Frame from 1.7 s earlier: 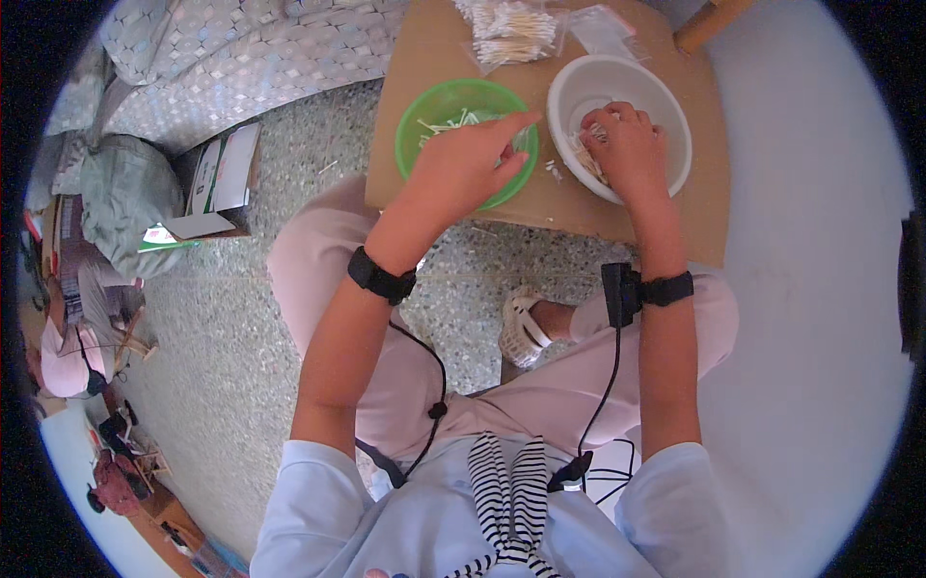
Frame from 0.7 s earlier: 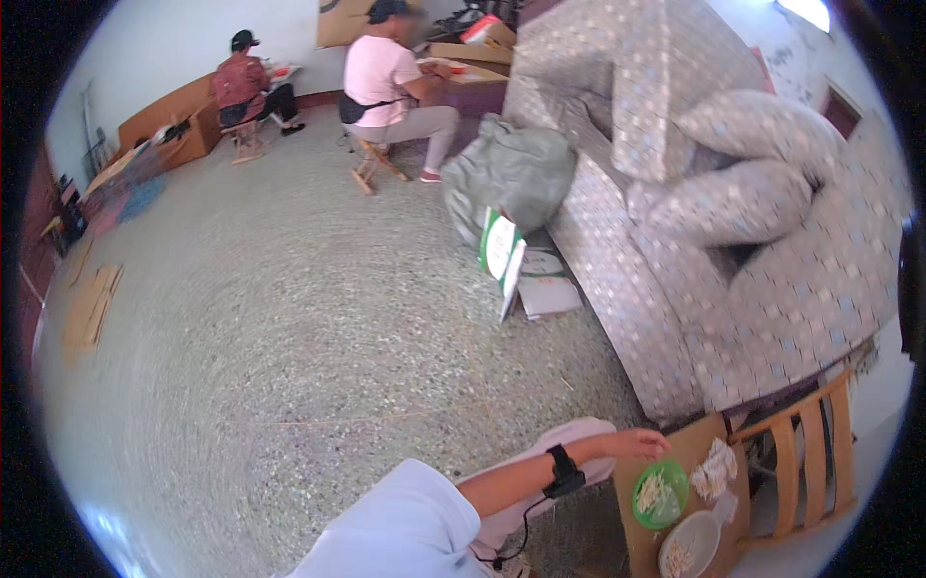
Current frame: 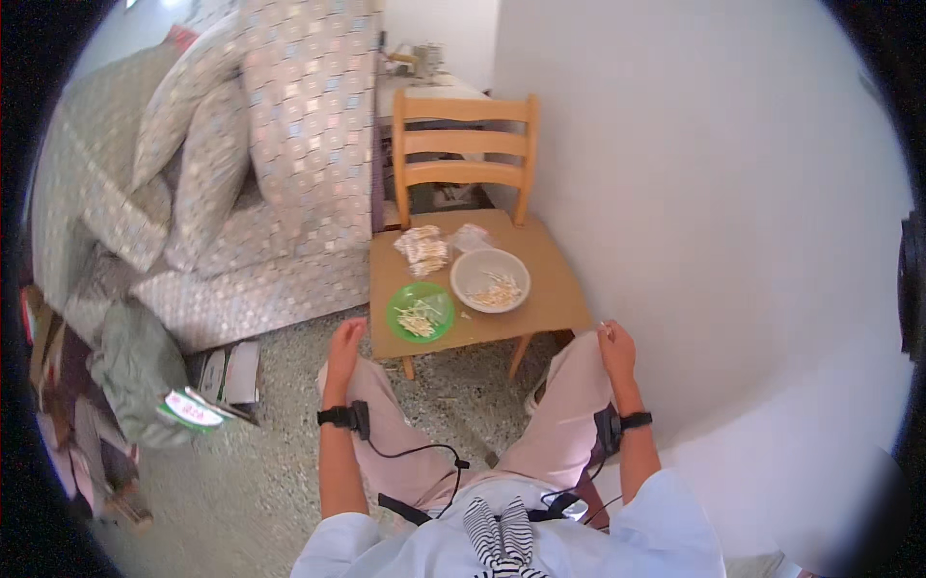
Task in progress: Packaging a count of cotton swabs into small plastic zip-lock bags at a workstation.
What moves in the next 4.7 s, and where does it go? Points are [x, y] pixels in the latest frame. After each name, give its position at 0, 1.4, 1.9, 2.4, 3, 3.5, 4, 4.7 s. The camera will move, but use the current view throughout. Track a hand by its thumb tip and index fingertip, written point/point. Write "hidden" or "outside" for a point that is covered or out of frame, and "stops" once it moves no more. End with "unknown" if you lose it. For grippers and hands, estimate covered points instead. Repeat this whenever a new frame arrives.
wooden cotton swab: [606, 328] [699, 357] hidden hidden [459, 282] [467, 290] [462, 303] [454, 307]
left hand: [359, 328]/[364, 324] [218, 425]/[216, 417] [304, 358]/[306, 359] [443, 299]/[446, 290] [444, 288]/[446, 288] [448, 302]/[445, 295] [434, 336]/[443, 303] [454, 322]/[444, 303]
right hand: [599, 327]/[603, 327] [694, 349]/[686, 372] [620, 291]/[610, 309] [467, 277]/[449, 290] [470, 279]/[455, 286] [478, 284]/[469, 289] [471, 294]/[471, 294] [466, 304]/[463, 301]

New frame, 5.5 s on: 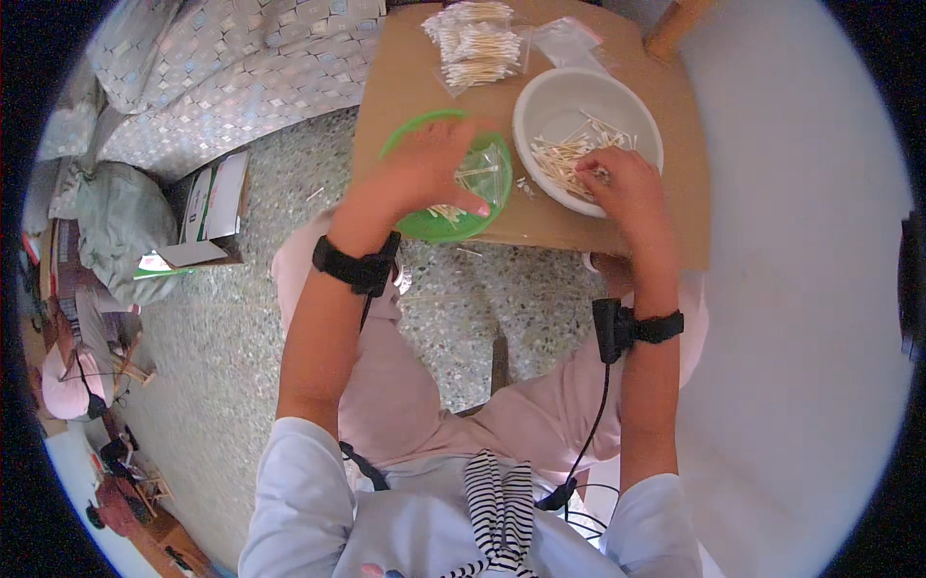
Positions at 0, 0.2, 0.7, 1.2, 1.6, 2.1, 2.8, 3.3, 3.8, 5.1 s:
small clear zip-lock bag: [485, 173] [485, 173] [485, 173] [485, 173] [485, 173] [485, 173] [485, 173] [468, 178] [468, 168] [539, 179]
wooden cotton swab: hidden hidden [549, 141] [536, 146] [525, 132] [510, 129] [510, 171] [495, 165] [515, 152] [570, 172]
left hand: [477, 207]/[484, 128] [500, 184]/[501, 108] [538, 141]/[540, 118] [516, 151]/[524, 136] [496, 144]/[499, 135] [477, 110]/[465, 118] [477, 208]/[496, 153] [471, 185]/[467, 161] [460, 161]/[454, 145] [542, 169]/[537, 153]
right hand: [583, 180]/[585, 166] [578, 160]/[584, 152] [556, 161]/[564, 151] [548, 154]/[556, 138] [529, 144]/[530, 123] [524, 144]/[526, 138] [527, 171]/[532, 166] [510, 176]/[514, 171] [538, 166]/[542, 158] [590, 178]/[586, 170]

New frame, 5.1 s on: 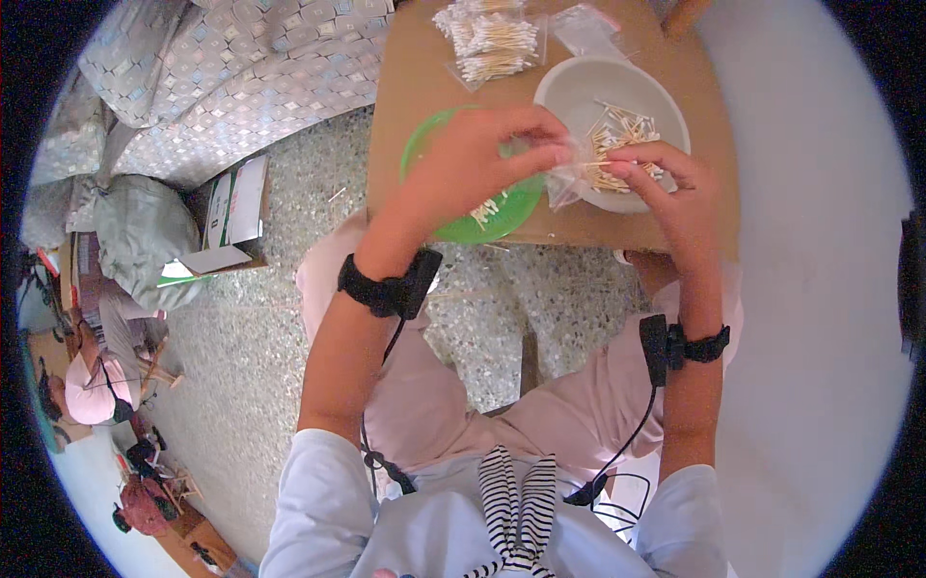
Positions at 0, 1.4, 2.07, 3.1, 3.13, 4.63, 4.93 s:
small clear zip-lock bag: [561, 172] [503, 161] hidden [517, 176] [517, 176] [517, 176] [513, 184]
wooden cotton swab: hidden hidden [598, 132] [550, 117] [548, 118] [564, 172] [546, 172]
left hand: [564, 161]/[557, 144] [492, 148]/[498, 136] [560, 156]/[560, 131] [544, 122]/[539, 105] [543, 123]/[538, 106] [506, 209]/[530, 143] [511, 201]/[528, 155]
right hand: [615, 169]/[610, 161] [617, 154]/[621, 143] [621, 131]/[609, 128] [574, 145]/[573, 131] [575, 144]/[574, 132] [595, 178]/[594, 167] [571, 180]/[573, 171]

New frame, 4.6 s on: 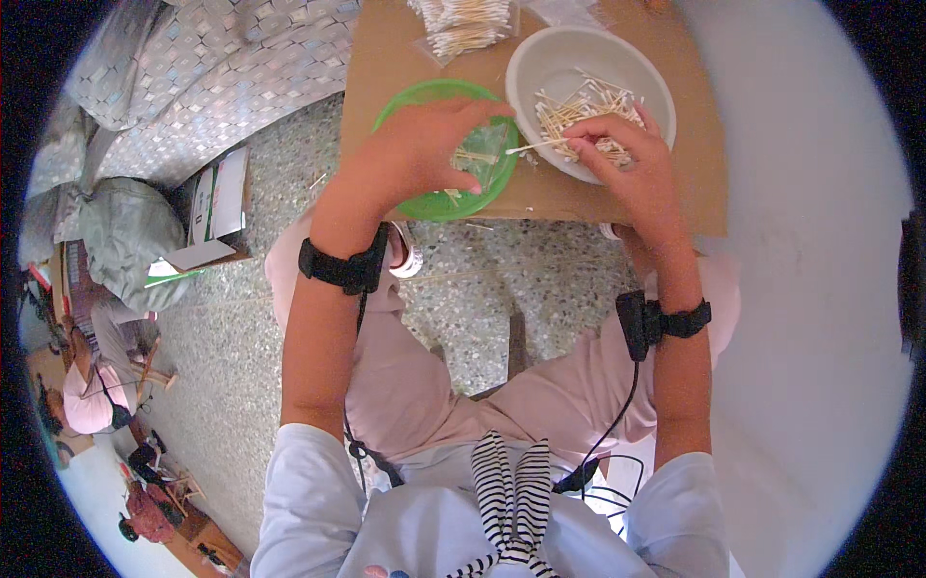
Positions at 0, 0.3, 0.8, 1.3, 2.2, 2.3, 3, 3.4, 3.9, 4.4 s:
small clear zip-lock bag: [488, 149] [482, 156] [478, 147] [482, 153] [461, 155] [474, 155] [457, 140] [472, 156] stops
wooden cotton swab: [540, 144] [521, 146] [509, 146] hidden hidden hidden hidden hidden hidden hidden
left hand: [480, 186]/[503, 116] [486, 177]/[502, 130] [496, 146]/[501, 126] [496, 129]/[503, 115] [473, 129]/[482, 115] [477, 130]/[487, 115] [454, 111]/[459, 99] [446, 121]/[470, 108] [484, 125]/[489, 111] [489, 118]/[492, 106]
right hand: [573, 149]/[571, 139] [547, 153]/[549, 143] [555, 146]/[550, 131] [703, 289]/[723, 269] [699, 259]/[709, 253] [704, 253]/[707, 248] [686, 284]/[722, 268] [710, 238]/[716, 231] [593, 123]/[592, 100] [589, 83]/[588, 72]

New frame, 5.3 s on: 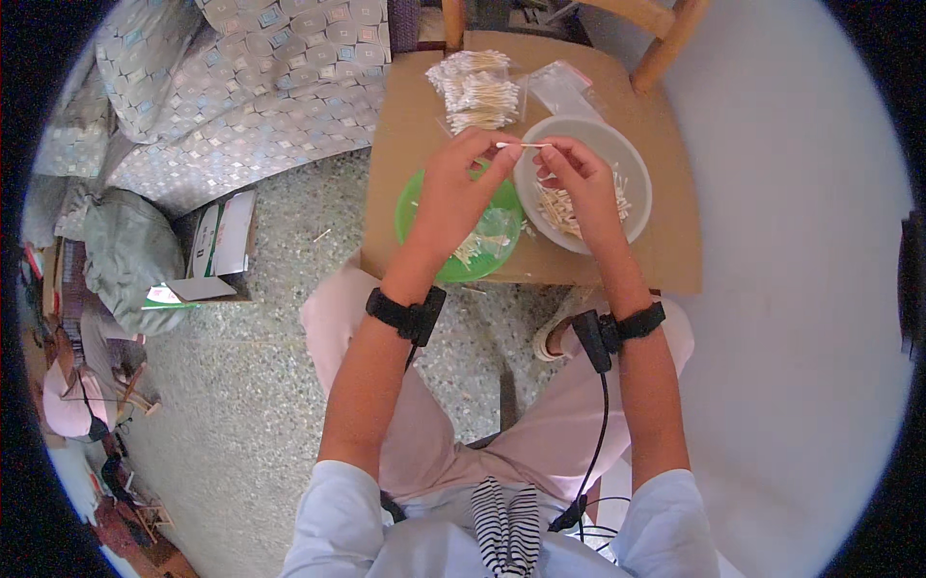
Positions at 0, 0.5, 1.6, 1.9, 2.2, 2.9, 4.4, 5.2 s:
small clear zip-lock bag: [495, 231] [495, 231] [491, 214] [482, 171] [486, 168] [508, 168] [514, 190] [526, 194]
wooden cotton swab: [524, 144] [530, 156] [533, 149] [525, 156] [515, 161] hidden hidden hidden
left hand: [513, 153]/[514, 148] [509, 150]/[507, 146] [488, 226]/[501, 190] [484, 181]/[486, 140] [496, 188]/[497, 139] [495, 194]/[498, 150] [516, 218]/[515, 160] [530, 221]/[525, 164]
right hand: [545, 155]/[537, 149] [546, 168]/[544, 158] [554, 136]/[547, 130] [549, 147]/[542, 140] [543, 153]/[535, 148] [543, 159]/[541, 137] [519, 179]/[516, 150] [532, 175]/[541, 171]

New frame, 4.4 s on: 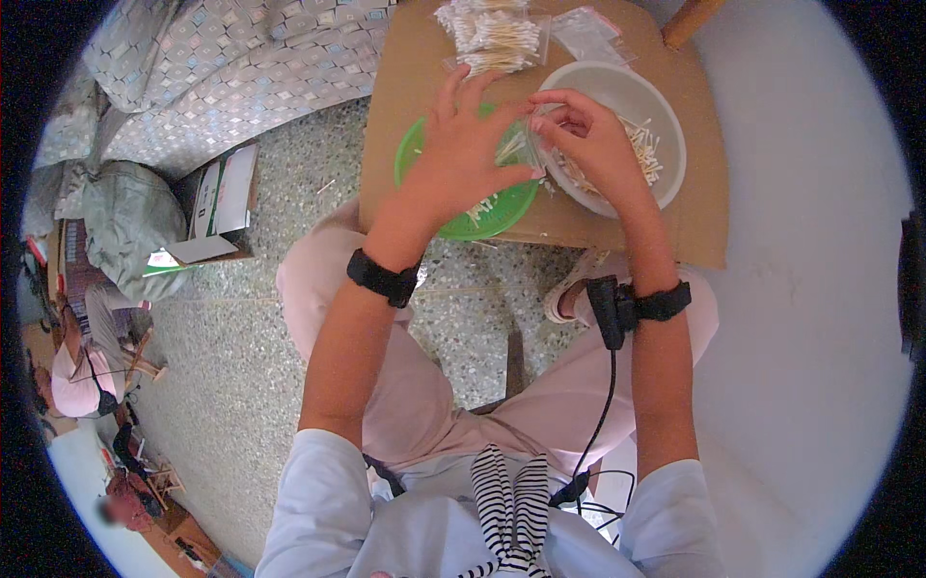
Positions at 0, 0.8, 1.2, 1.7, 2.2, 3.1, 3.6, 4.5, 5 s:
wooden cotton swab: hidden hidden hidden hidden hidden [572, 83] [543, 86] [566, 85] [607, 88]
left hand: [531, 169]/[531, 106] [546, 174]/[542, 111] [546, 157]/[538, 108] [530, 166]/[528, 113] [554, 182]/[562, 93] [539, 122]/[537, 103] [519, 98]/[509, 81] [525, 103]/[519, 88] [537, 156]/[532, 94]
right hand: [535, 126]/[532, 96] [550, 123]/[560, 120] [547, 117]/[556, 114] [588, 139]/[585, 117] [576, 139]/[583, 136] [574, 79]/[570, 58] [564, 100]/[554, 91] [581, 92]/[579, 78] [632, 81]/[617, 63]

